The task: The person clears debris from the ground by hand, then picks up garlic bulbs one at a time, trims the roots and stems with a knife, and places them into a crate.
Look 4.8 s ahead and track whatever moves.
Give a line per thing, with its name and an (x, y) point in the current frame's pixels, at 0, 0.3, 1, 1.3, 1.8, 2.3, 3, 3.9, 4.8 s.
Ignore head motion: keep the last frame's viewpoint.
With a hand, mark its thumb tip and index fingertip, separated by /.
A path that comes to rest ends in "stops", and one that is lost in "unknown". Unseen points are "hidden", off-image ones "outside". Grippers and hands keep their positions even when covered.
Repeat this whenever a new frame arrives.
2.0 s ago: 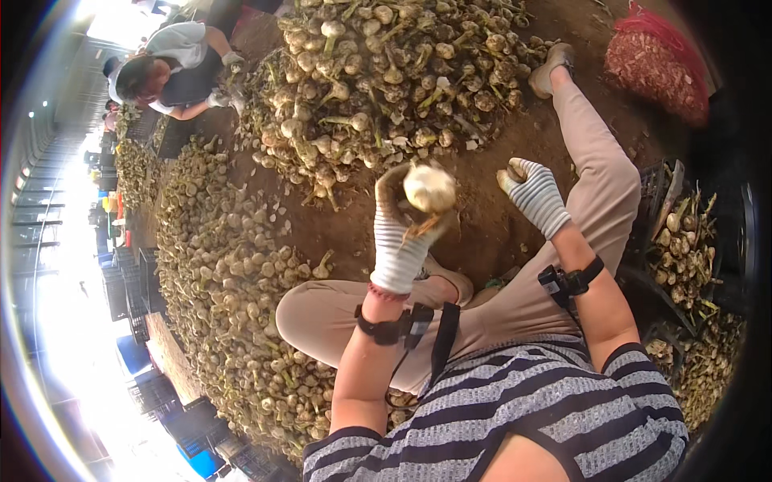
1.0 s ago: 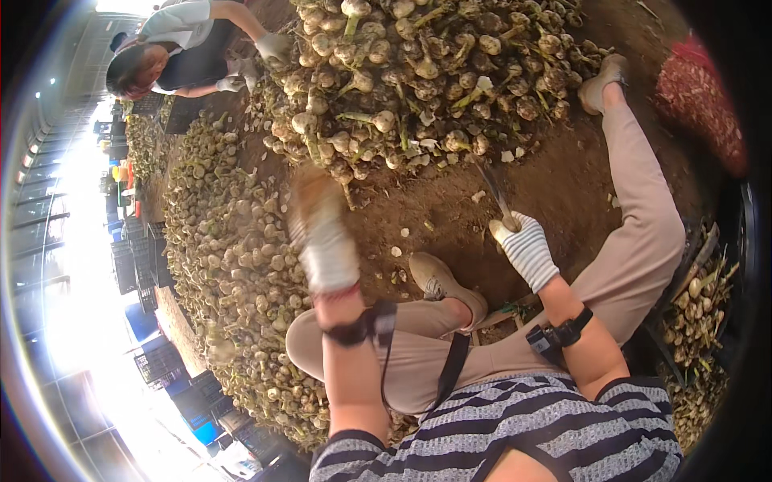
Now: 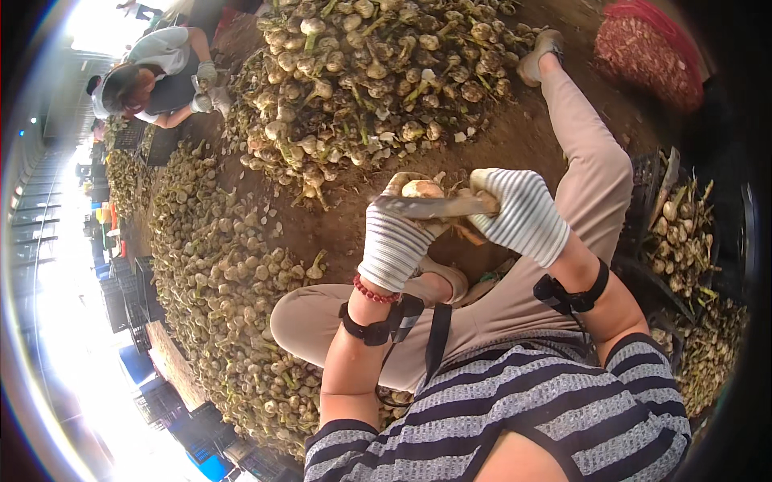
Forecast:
knife: (437, 207) (428, 216) (494, 146) (455, 173) (468, 167) (471, 155) (433, 239) (497, 149) (466, 166)
garlic bulb: (422, 194) (423, 207) (378, 191) (346, 189) hidden hidden hidden hidden hidden
garlic bulb: (276, 130) (276, 130) (276, 130) (276, 130) (261, 133) (290, 170) (417, 232) (360, 200) hidden
left hand: (450, 219)/(430, 181) (453, 231)/(430, 201) (383, 176)/(379, 175) (338, 183)/(339, 178) (290, 135)/(270, 140) (316, 168)/(294, 159) (458, 258)/(437, 219) (376, 191)/(362, 184) (298, 155)/(283, 151)
right hand: (475, 200)/(478, 188) (463, 214)/(464, 194) (494, 178)/(500, 186) (467, 196)/(471, 198) (469, 196)/(475, 206) (470, 186)/(482, 196) (470, 227)/(472, 212) (495, 178)/(498, 182) (465, 199)/(473, 206)

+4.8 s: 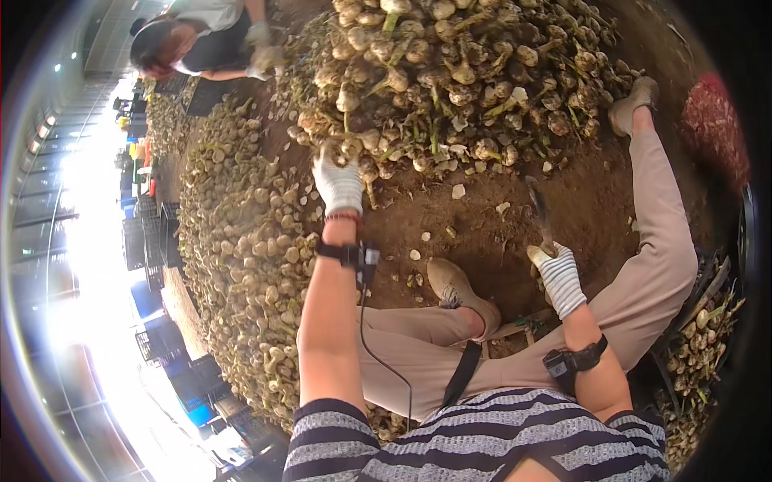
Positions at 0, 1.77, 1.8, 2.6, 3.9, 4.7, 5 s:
knife: (540, 214) (481, 307) (483, 304) (493, 301) (535, 259) (557, 215) (543, 214)
garlic bulb: (341, 149) (484, 279) (485, 278) (485, 279) (475, 259) hidden hidden
left hand: (363, 151)/(346, 142) (502, 314)/(494, 265) (501, 312)/(496, 266) (503, 318)/(500, 281) (495, 262)/(494, 245) (379, 158)/(362, 139) (391, 171)/(372, 167)
right hand: (530, 249)/(535, 259) (526, 307)/(535, 294) (527, 304)/(536, 292) (534, 295)/(542, 291) (525, 275)/(537, 281) (547, 246)/(549, 252) (540, 249)/(543, 254)

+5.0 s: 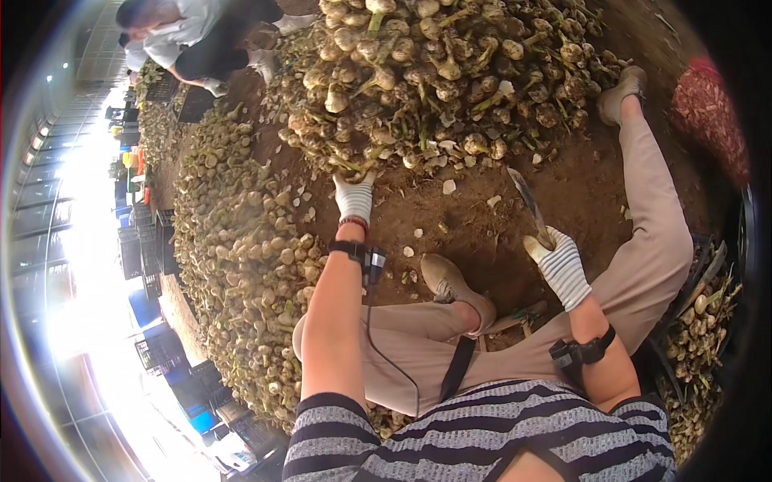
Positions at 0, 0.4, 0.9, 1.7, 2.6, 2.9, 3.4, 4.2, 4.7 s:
knife: (531, 205) (508, 199) (676, 187) (603, 178) (468, 279) (509, 215) (566, 200) (593, 186) (590, 189)
small garlic bulb: (355, 171) (555, 177) hidden hidden hidden hidden hidden hidden hidden
garlic bulb: hidden hidden hidden (482, 198) (465, 254) (464, 277) (448, 221) hidden hidden
left hand: (378, 170)/(359, 168) (485, 195)/(490, 184) (470, 188)/(462, 187) (506, 228)/(481, 173) (490, 294)/(483, 267) (495, 300)/(488, 263) (452, 216)/(448, 210) (475, 179)/(468, 168) (490, 154)/(474, 139)
right hand: (530, 241)/(534, 246) (513, 234)/(518, 231) (642, 207)/(639, 232) (585, 217)/(591, 233) (515, 273)/(522, 268) (552, 232)/(557, 228) (551, 240)/(552, 247) (567, 220)/(574, 236) (568, 220)/(573, 235)

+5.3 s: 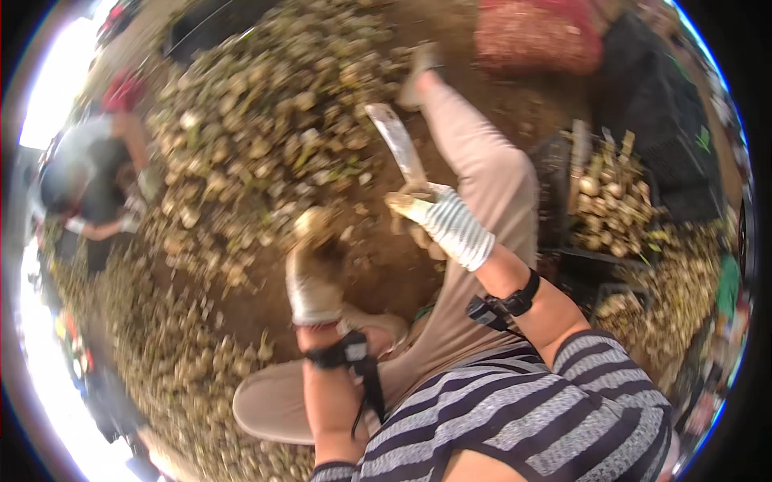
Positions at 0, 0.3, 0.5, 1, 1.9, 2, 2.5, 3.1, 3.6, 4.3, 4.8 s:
knife: (399, 149) (542, 79) (558, 97) (556, 103) (555, 110) (550, 108) (491, 89) (440, 125) (338, 225) (335, 274) (331, 288)
small garlic bulb: hidden hidden hidden (559, 136) (571, 114) (583, 99) (459, 125) (416, 161) hidden hidden hidden
garlic bulb: (316, 227) (284, 245) (302, 235) (336, 214) (365, 122) (369, 119) (304, 168) (326, 196) (280, 277) (315, 273) (324, 280)
left hand: (297, 241)/(313, 221) (280, 260)/(288, 238) (297, 245)/(300, 227) (343, 218)/(332, 207) (385, 130)/(362, 110) (384, 125)/(369, 107) (299, 155)/(297, 160) (311, 173)/(335, 179) (308, 305)/(287, 265) (345, 280)/(316, 252) (362, 293)/(346, 276)
right hand: (389, 197)/(395, 208) (521, 119)/(518, 124) (555, 130)/(557, 135) (591, 130)/(586, 127) (580, 127)/(568, 118) (588, 110)/(578, 97) (463, 141)/(452, 125) (427, 181)/(414, 162) (351, 279)/(331, 273) (362, 273)/(365, 257) (365, 268)/(367, 258)

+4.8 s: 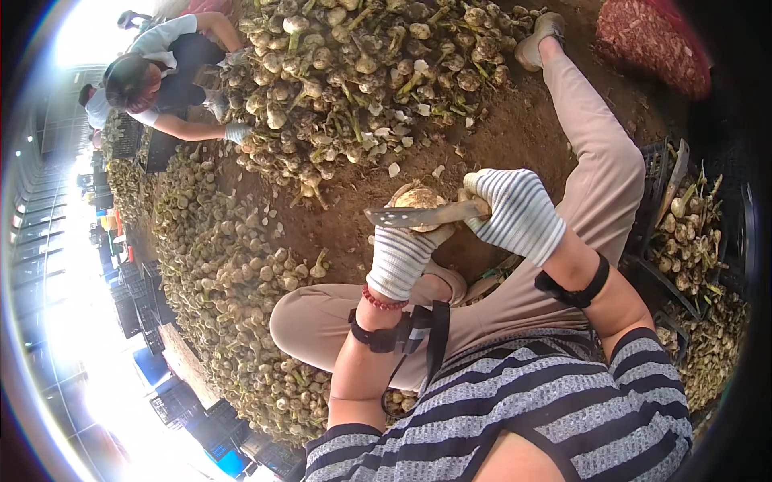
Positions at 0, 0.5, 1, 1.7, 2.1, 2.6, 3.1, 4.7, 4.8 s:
knife: (428, 214) (479, 146) (469, 120) (484, 151) (481, 146) (495, 140) (446, 207) (482, 171) (490, 173)
garlic bulb: (419, 206) (404, 238) (423, 212) (190, 311) hidden hidden hidden hidden hidden
garlic bulb: hidden hidden hidden hidden hidden (363, 102) (424, 197) (179, 297) (159, 321)
left hand: (455, 229)/(441, 208) (435, 217)/(422, 196) (428, 204)/(405, 170) (211, 295)/(203, 280) (380, 117)/(379, 101) (365, 116)/(346, 105) (453, 216)/(435, 187) (241, 263)/(237, 242) (189, 304)/(181, 277)
right hand: (469, 203)/(473, 195) (501, 166)/(511, 168) (457, 190)/(449, 175) (489, 181)/(501, 185) (487, 171)/(496, 178) (492, 170)/(499, 171) (487, 203)/(491, 191) (477, 184)/(486, 188) (479, 183)/(488, 189)

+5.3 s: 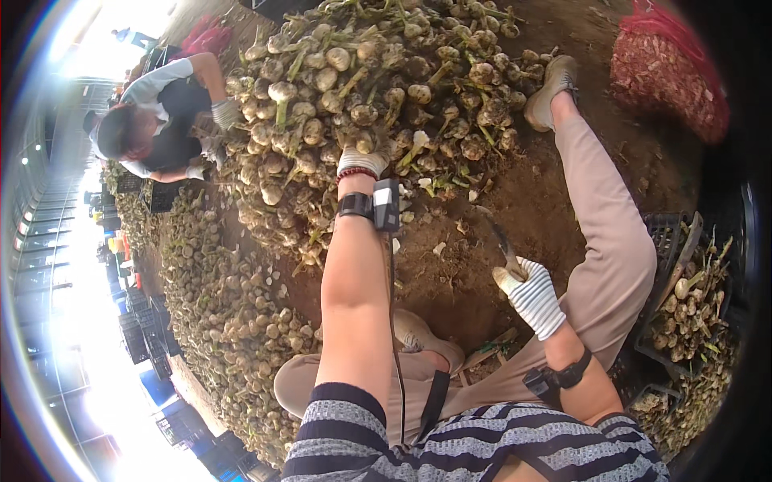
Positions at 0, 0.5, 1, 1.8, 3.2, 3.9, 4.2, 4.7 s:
knife: (502, 241) (502, 247) (426, 364) (447, 320) (482, 245) (502, 243) (424, 348) (424, 345)
garlic bulb: (362, 142) (402, 270) (428, 332) (434, 330) hidden hidden hidden hidden
garlic bulb: hidden hidden hidden hidden hidden (386, 289) (410, 323) (414, 331)
left hand: (348, 135)/(370, 131) (426, 290)/(399, 245) (455, 361)/(460, 340) (459, 346)/(449, 320) (338, 188)/(318, 174) (421, 302)/(403, 272) (442, 349)/(431, 324) (448, 362)/(439, 337)
right hand: (493, 272)/(496, 280) (500, 277)/(506, 278) (466, 363)/(475, 348) (476, 304)/(480, 301) (483, 271)/(488, 279) (501, 270)/(507, 272) (467, 349)/(473, 335) (466, 338)/(468, 329)

